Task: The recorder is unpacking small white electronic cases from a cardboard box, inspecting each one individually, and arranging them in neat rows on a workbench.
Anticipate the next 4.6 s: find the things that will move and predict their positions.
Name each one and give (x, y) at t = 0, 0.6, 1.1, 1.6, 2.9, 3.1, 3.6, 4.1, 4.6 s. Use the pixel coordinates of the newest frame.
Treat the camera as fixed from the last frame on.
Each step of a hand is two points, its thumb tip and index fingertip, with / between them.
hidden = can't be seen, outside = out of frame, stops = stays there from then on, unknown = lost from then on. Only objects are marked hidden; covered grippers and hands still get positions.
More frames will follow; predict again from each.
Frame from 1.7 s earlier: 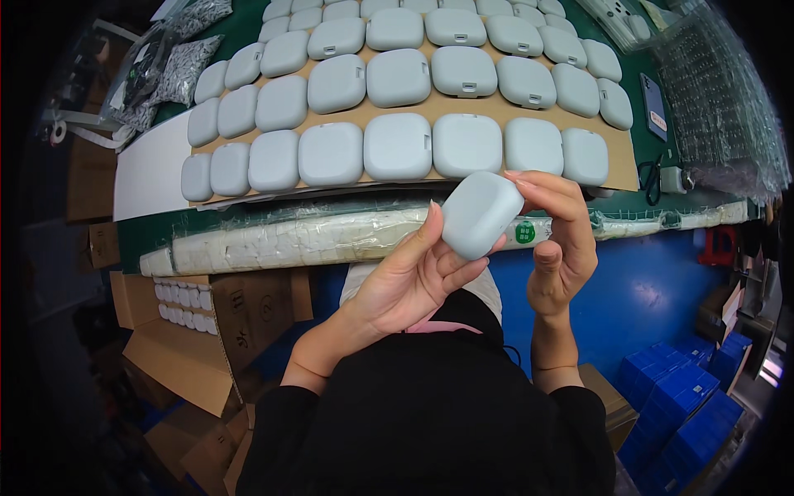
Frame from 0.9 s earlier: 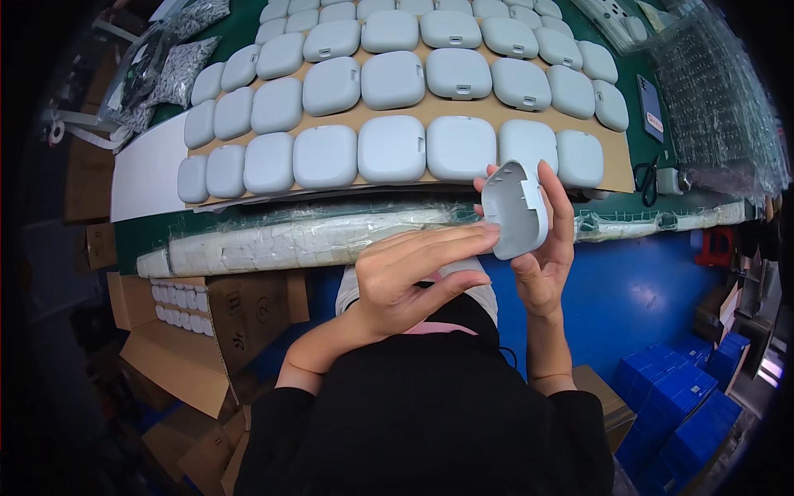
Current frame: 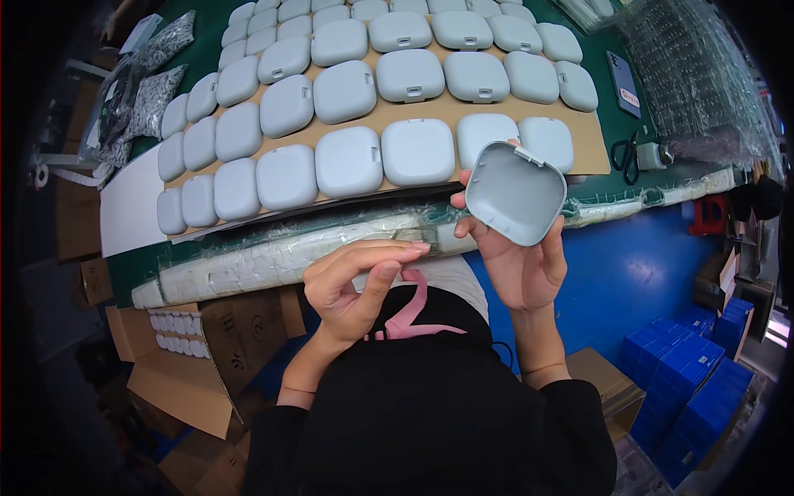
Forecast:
white plastic case shell: (515, 193) (601, 139) (589, 138) stops
white plastic case shell: (547, 141) (547, 141) (547, 141) (557, 134) (485, 230) (486, 231) (487, 228) (541, 201) (560, 193)
left hand: (405, 264)/(412, 252) (408, 256)/(418, 247) (416, 249)/(425, 240) (427, 245)/(437, 229) (435, 231)/(470, 222) (435, 229)/(469, 218) (477, 282)/(468, 260) (451, 266)/(453, 248) (437, 256)/(442, 248)
right hand: (554, 211)/(503, 150) (605, 169)/(622, 122) (591, 167)/(606, 112) (554, 174)/(566, 100) (471, 284)/(535, 191) (474, 287)/(508, 207) (468, 265)/(517, 198) (567, 236)/(546, 146) (596, 212)/(541, 147)

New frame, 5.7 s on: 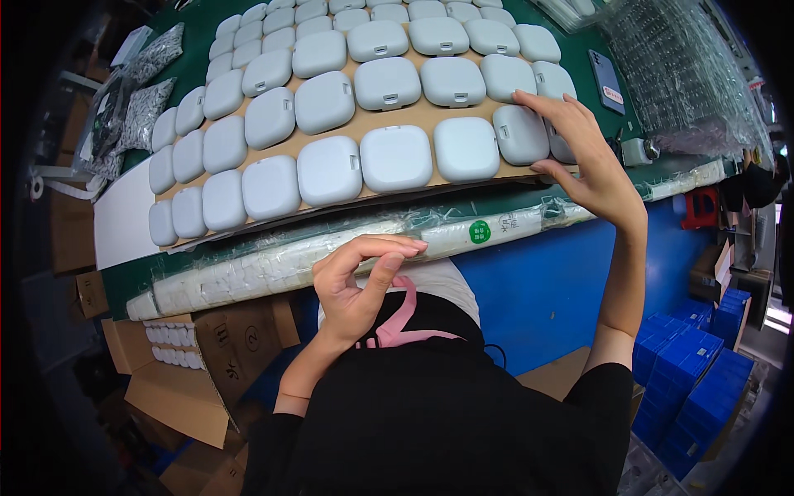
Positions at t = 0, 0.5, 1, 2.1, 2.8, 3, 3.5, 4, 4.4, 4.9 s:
white plastic case shell: (520, 134) (498, 149) stops
white plastic case shell: (466, 149) (464, 149) (446, 228) (454, 236) (493, 202) (501, 183) (503, 182) (462, 142) (443, 146) (423, 150)
left hand: (405, 257)/(410, 254) (407, 253)/(413, 250) (429, 265)/(426, 219) (367, 221)/(439, 221) (342, 229)/(429, 228) (334, 230)/(412, 234) unknown
right hand: (541, 167)/(528, 102) (487, 183)/(474, 109) (460, 243)/(469, 198) (456, 288)/(481, 171) (533, 221)/(485, 146) (546, 190)/(485, 144) (549, 188)/(486, 138) (485, 174)/(493, 107) (465, 183)/(457, 120) (398, 198)/(383, 128)

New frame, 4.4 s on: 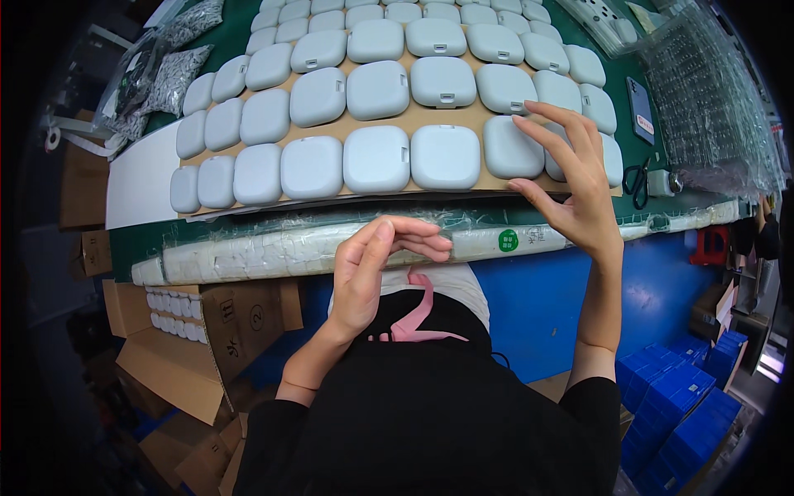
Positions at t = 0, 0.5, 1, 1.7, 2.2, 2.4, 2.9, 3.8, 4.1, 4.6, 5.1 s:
white plastic case shell: (445, 156) (449, 155) (448, 232) (461, 227) (473, 225) (471, 225) (511, 212) hidden hidden (461, 150) (428, 156)
left hand: (387, 223)/(437, 229) (394, 229)/(424, 221) (430, 267)/(429, 228) (422, 237)/(460, 221) (413, 230)/(455, 202) (450, 273)/(458, 227) (435, 261)/(449, 235) (409, 244)/(423, 226) unknown
right hand: (515, 185)/(519, 125) (452, 190)/(452, 119) (452, 244)/(482, 195) (446, 274)/(506, 163) (469, 274)/(479, 182) (466, 258)/(491, 181) (495, 264)/(519, 161) unknown

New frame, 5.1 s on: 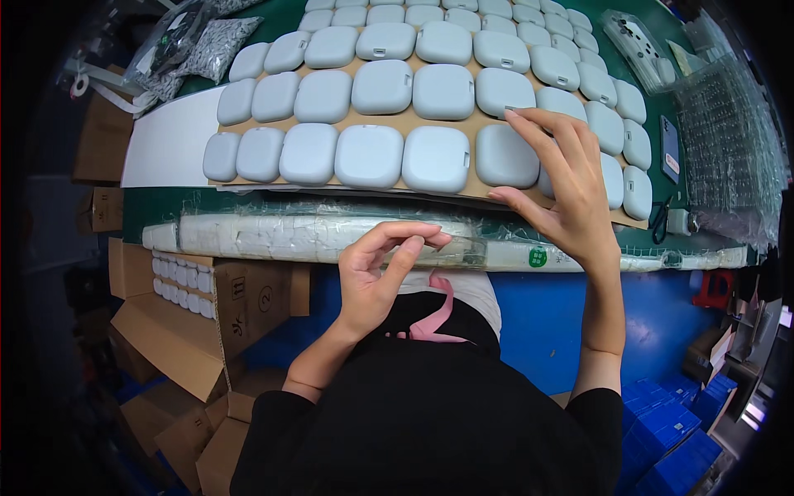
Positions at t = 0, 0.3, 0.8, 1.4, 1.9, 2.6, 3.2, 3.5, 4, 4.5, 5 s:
white plastic case shell: (435, 159) (436, 161) (446, 221) (457, 221) (478, 213) (480, 227) (545, 176) (543, 175) (539, 172) (433, 158) (418, 158)
right hand: (501, 189)/(512, 125) (445, 195)/(447, 130) (450, 243)/(479, 210) (449, 264)/(523, 160) (464, 262)/(501, 160) (473, 273)/(500, 182) (585, 189)/(533, 141) unknown

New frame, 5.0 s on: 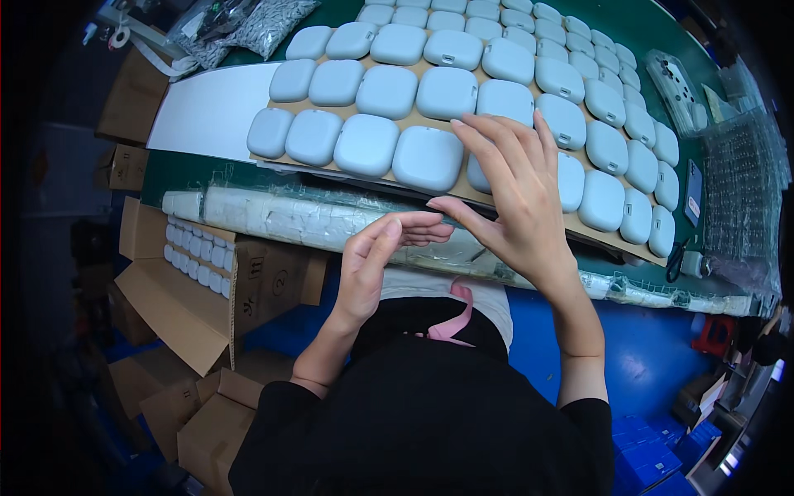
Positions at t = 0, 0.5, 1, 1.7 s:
white plastic case shell: (427, 159) (423, 196) (462, 243) (464, 216)
left hand: (395, 222)/(436, 217) (378, 218)/(397, 197) (433, 272)/(432, 248) (421, 224)/(455, 203)
right hand: (451, 195)/(460, 130) (439, 223)/(444, 155) (467, 241)/(518, 219) (460, 265)/(543, 167)

